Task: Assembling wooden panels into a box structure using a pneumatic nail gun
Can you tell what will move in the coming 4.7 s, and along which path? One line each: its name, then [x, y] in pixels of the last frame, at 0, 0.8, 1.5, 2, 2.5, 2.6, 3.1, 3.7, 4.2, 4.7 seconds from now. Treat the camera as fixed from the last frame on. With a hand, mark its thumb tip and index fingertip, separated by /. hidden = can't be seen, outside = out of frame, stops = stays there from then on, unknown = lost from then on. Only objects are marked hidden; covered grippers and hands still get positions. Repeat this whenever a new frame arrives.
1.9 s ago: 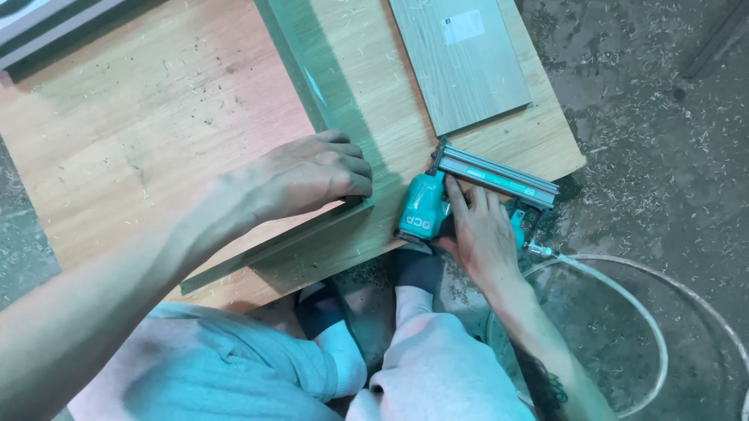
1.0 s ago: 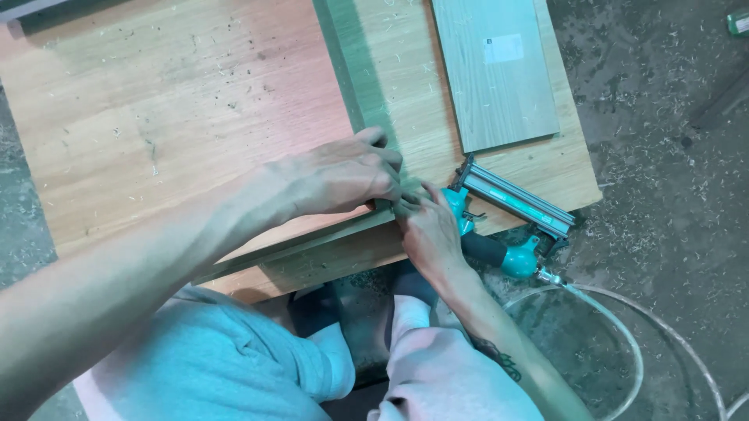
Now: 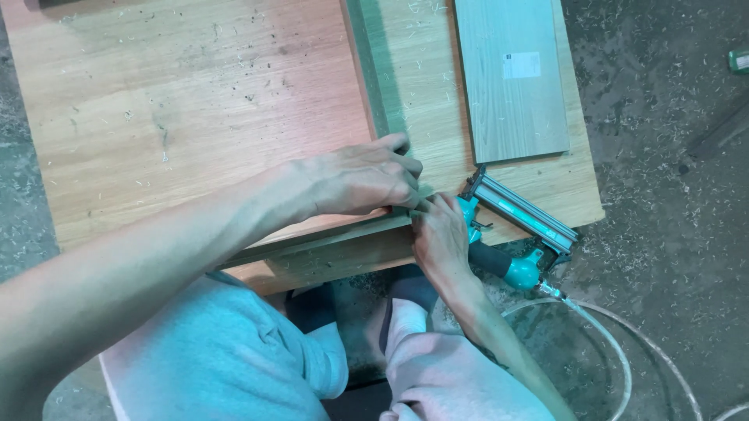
left hand: [394, 199]/[386, 202] [386, 199]/[401, 199] [390, 222]/[398, 183] [389, 221]/[397, 181] [392, 215]/[402, 199] stops
right hand: [407, 231]/[412, 222] [411, 227]/[416, 222] [407, 220]/[417, 219] [414, 216]/[416, 216] [412, 220]/[413, 213] [411, 221]/[412, 211] [394, 228]/[398, 198] [408, 222]/[403, 201] [406, 216]/[403, 202] [463, 263]/[485, 204]

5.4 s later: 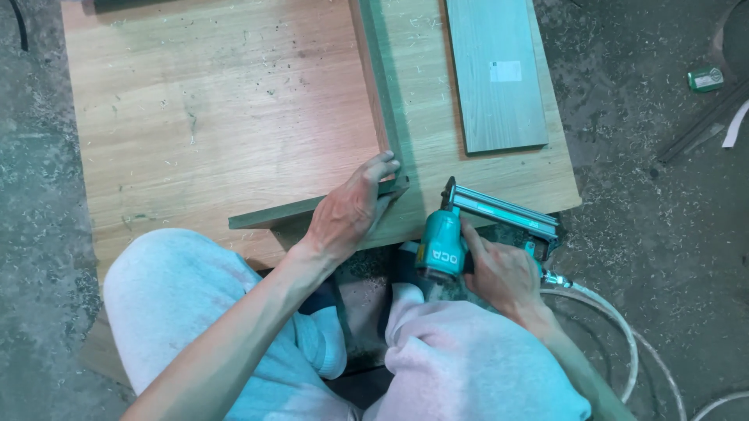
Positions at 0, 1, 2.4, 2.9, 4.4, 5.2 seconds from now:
teal pneumatic nail gun: [486, 236] [461, 242] [505, 194] [485, 199] [502, 204] [502, 204]
left hand: [390, 193]/[394, 161] [386, 196]/[389, 156] [392, 193]/[401, 165] [386, 193]/[394, 160] [390, 207]/[403, 175] [387, 202]/[402, 174]
right hand: [471, 277]/[466, 221] [458, 283]/[443, 228] [404, 193]/[405, 169] [478, 225]/[477, 180] [400, 210]/[403, 193] [410, 213]/[409, 205]

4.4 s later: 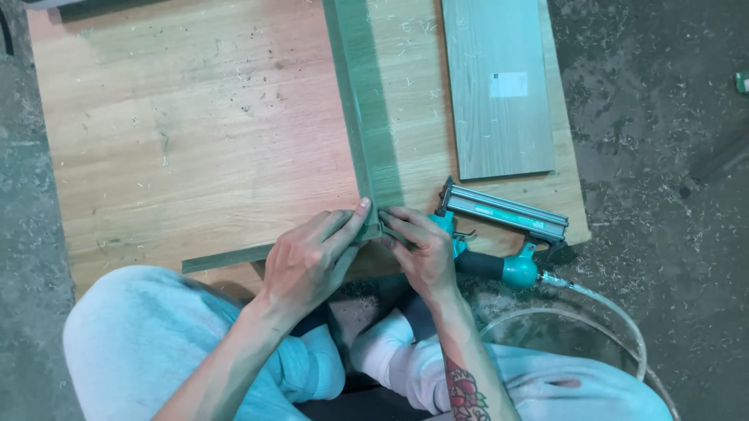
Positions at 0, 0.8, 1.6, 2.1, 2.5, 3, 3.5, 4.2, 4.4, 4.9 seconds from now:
right hand: [375, 235]/[378, 217] [387, 236]/[386, 228] [382, 232]/[380, 224] [380, 234]/[378, 223] [380, 230]/[380, 221] [376, 230]/[380, 217] [374, 227]/[379, 218] [376, 225]/[383, 214] [376, 224]/[383, 213] [456, 231]/[460, 199]

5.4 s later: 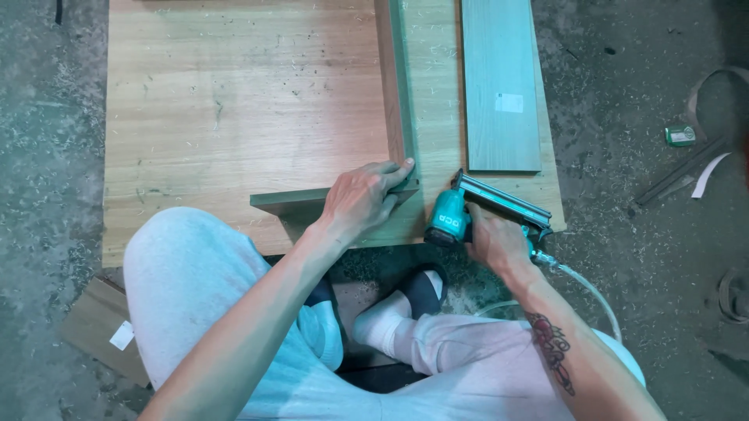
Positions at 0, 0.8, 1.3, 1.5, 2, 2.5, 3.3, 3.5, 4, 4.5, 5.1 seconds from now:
teal pneumatic nail gun: [486, 221] [462, 240] [462, 238] [462, 237] [463, 235] [462, 235] [477, 238] [492, 230] [495, 211] [502, 209] [502, 209]
left hand: [398, 198]/[412, 167] [393, 196]/[410, 165] [395, 194]/[410, 165] [394, 194]/[410, 164] [395, 195]/[410, 165] [395, 195]/[409, 166] [401, 193]/[410, 161] [401, 191]/[408, 160] [406, 187]/[409, 179] [408, 183]/[412, 179] [400, 196]/[404, 159]
right hand: [465, 249]/[478, 228] [466, 267]/[448, 230] [467, 258]/[448, 227] [466, 256]/[447, 227] [469, 253]/[448, 225] [467, 256]/[451, 230] [476, 264]/[463, 227] [483, 263]/[475, 219] [482, 246]/[481, 199] [393, 204]/[403, 187] [383, 221]/[396, 201]

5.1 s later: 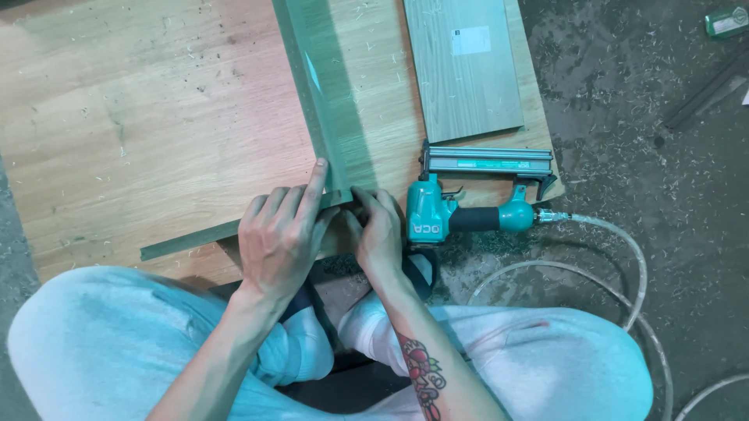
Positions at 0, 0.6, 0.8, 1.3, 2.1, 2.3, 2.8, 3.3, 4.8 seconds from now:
teal pneumatic nail gun: [475, 192] [475, 192] [475, 192] [475, 192] [475, 192] [480, 199] [431, 247] [422, 242] [458, 213]
left hand: [333, 205]/[320, 163] [329, 204]/[322, 167] [329, 204]/[323, 166] [329, 205]/[327, 169] [337, 205]/[331, 170] stops
right hand: [341, 217]/[353, 189] [348, 209]/[348, 198] [348, 210]/[349, 198] [344, 211]/[349, 203] [492, 244]/[474, 183] [474, 246]/[464, 196] [438, 268]/[408, 245] [428, 259]/[394, 234] [454, 261]/[451, 227]

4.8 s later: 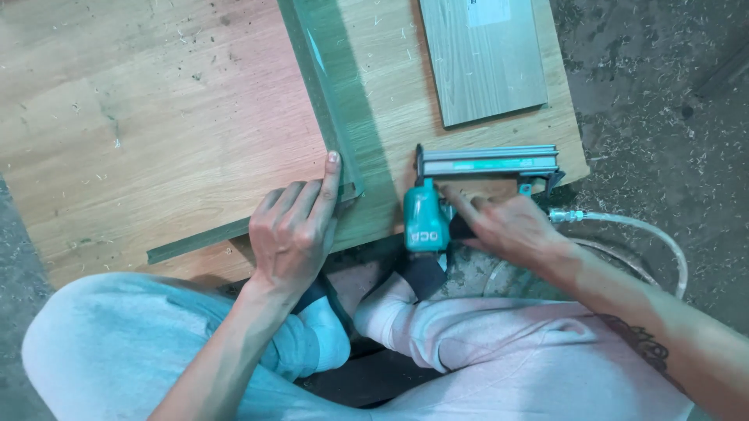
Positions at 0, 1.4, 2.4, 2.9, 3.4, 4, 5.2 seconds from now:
teal pneumatic nail gun: [474, 195] [494, 174] [489, 184] [453, 228] [425, 241] [426, 231] [422, 236]
left hand: [331, 191]/[338, 155] [341, 194]/[336, 153] [330, 191]/[332, 144] [324, 169]/[340, 126] [326, 166]/[348, 122] [328, 163]/[347, 115] [326, 161]/[346, 115]
right hand: [468, 244]/[465, 208] [353, 209]/[360, 178] [462, 211]/[472, 134] [450, 224]/[448, 205] [426, 225]/[419, 209] [434, 222]/[415, 193] [433, 221]/[416, 197]

